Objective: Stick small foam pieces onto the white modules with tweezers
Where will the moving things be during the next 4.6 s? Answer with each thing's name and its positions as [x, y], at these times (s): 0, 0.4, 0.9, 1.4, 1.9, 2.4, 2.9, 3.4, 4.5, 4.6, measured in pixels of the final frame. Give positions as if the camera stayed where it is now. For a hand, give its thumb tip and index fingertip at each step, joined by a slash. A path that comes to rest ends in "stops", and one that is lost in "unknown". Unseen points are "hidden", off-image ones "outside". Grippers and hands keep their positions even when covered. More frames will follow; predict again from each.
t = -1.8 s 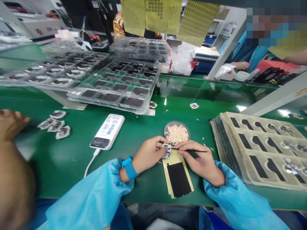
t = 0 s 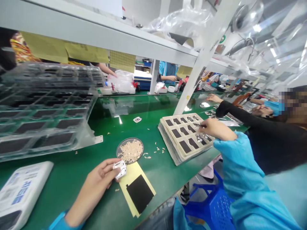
black tweezers: [201, 126] [202, 132] [141, 160] [131, 156] [132, 155] [133, 154] [139, 152] [133, 155] [135, 153] [136, 152]
white module: [120, 169] [123, 172] [124, 169] [128, 162] [128, 163] [129, 162] [128, 162] [129, 163] [128, 158] [127, 159]
small circuit board: hidden hidden [128, 166] [121, 165] [122, 164] [123, 163] [122, 163] hidden hidden hidden
left hand: [125, 165]/[121, 159] [128, 167]/[125, 165] [116, 159]/[123, 162] [118, 172]/[122, 154] [122, 170]/[123, 155] [124, 168]/[124, 154] [124, 168]/[123, 155] [125, 169]/[128, 158] [124, 162]/[125, 156] [125, 162]/[125, 156]
right hand: [199, 129]/[203, 130] [201, 138]/[203, 137] [130, 166]/[133, 162] [125, 163]/[128, 171] [127, 161]/[133, 169] [127, 161]/[133, 169] [126, 163]/[132, 160] [122, 166]/[125, 164] [122, 160]/[126, 156] [125, 158]/[126, 154]

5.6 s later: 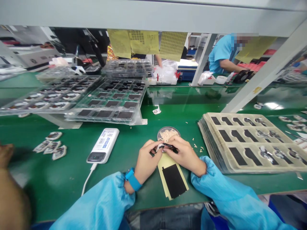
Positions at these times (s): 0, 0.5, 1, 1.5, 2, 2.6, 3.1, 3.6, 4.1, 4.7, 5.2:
black tweezers: [171, 148] [181, 136] [186, 131] [174, 152] [175, 152] [174, 151] [173, 151] [174, 151] [175, 158] [174, 152] [183, 152]
white module: [160, 147] [163, 133] [163, 110] stops
white module: [157, 111] [157, 111] [159, 112] [156, 158] [147, 160] [143, 160] [143, 161] [144, 161] [143, 161] [144, 161] [156, 163]
left hand: [161, 148]/[165, 142] [163, 133]/[163, 129] [160, 114]/[156, 112] [161, 149]/[163, 149] [157, 158]/[161, 156] [157, 158]/[161, 156] [158, 157]/[161, 155] [157, 157]/[161, 155] [157, 159]/[162, 157] [158, 159]/[163, 156] [160, 157]/[163, 153]
right hand: [166, 149]/[163, 147] [176, 136]/[175, 136] [182, 131]/[179, 134] [168, 161]/[168, 158] [169, 158]/[168, 158] [167, 159]/[167, 158] [168, 155]/[167, 153] [168, 157]/[165, 154] [167, 160]/[162, 159] [167, 159]/[165, 157] [182, 157]/[180, 167]

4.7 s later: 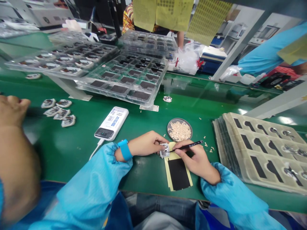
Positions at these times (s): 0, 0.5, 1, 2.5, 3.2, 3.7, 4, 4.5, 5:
black tweezers: [186, 146] [201, 149] [298, 159] [185, 134] [185, 131] [183, 136] [184, 134] [185, 133] [187, 134]
white module: [165, 150] [166, 149] [173, 142] [169, 135] [170, 148] [169, 137] [170, 136] [171, 135] [173, 135]
small circuit board: hidden hidden hidden [177, 137] [176, 139] [170, 139] [171, 136] [172, 135] [174, 135]
left hand: [167, 149]/[171, 147] [169, 147]/[172, 144] [174, 146]/[174, 134] [167, 128]/[171, 128] [175, 139]/[171, 145] [166, 131]/[171, 129] [169, 139]/[173, 129] [172, 139]/[173, 127] [176, 139]/[175, 130]
right hand: [177, 152]/[175, 148] [200, 155]/[194, 163] [296, 166]/[299, 169] [178, 142]/[175, 141] [180, 135]/[178, 135] [176, 141]/[174, 143] [175, 138]/[173, 140] [177, 136]/[175, 141] [175, 137]/[176, 133]

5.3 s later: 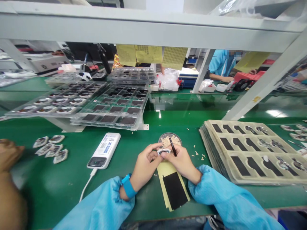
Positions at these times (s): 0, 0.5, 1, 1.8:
black tweezers: [173, 147] [171, 146] [176, 145] [177, 142]
left hand: [163, 155]/[163, 144] [164, 154]/[165, 151] [161, 153]/[163, 151] [159, 151]/[160, 147]
right hand: [161, 154]/[165, 153] [161, 152]/[166, 153] [169, 148]/[168, 147] [173, 143]/[171, 145]

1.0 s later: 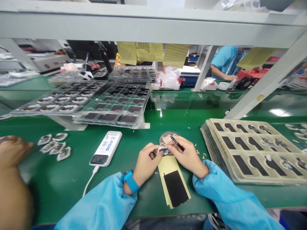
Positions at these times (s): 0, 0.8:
right hand: [170, 146]/[169, 146] [174, 142]/[172, 143]

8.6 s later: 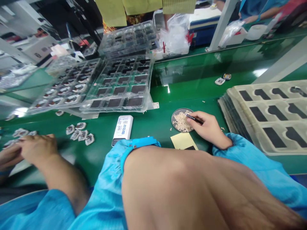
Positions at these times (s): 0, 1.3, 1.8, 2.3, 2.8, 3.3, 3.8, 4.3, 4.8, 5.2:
black tweezers: [194, 119] [194, 115] [192, 116] [200, 113] [203, 116] [192, 121] [196, 117] [192, 128] [197, 120] [186, 131]
white module: [220, 81] [220, 81] [220, 81] [220, 81] [211, 79] [179, 108] [165, 129] [164, 129] [163, 130] [169, 141]
yellow sheet with black foam pieces: [184, 143] [184, 143] [184, 143] [184, 143] [184, 143] [184, 143] [184, 143] [185, 150] [183, 152] [183, 152]
right hand: [188, 120]/[187, 117] [190, 117]/[189, 116] [190, 117]/[188, 117] [197, 114]/[193, 114] [198, 114]/[198, 120] [187, 124]/[187, 127] [189, 123]/[190, 131] [186, 130]/[185, 130] [193, 122]/[188, 129] [180, 134]/[180, 135]

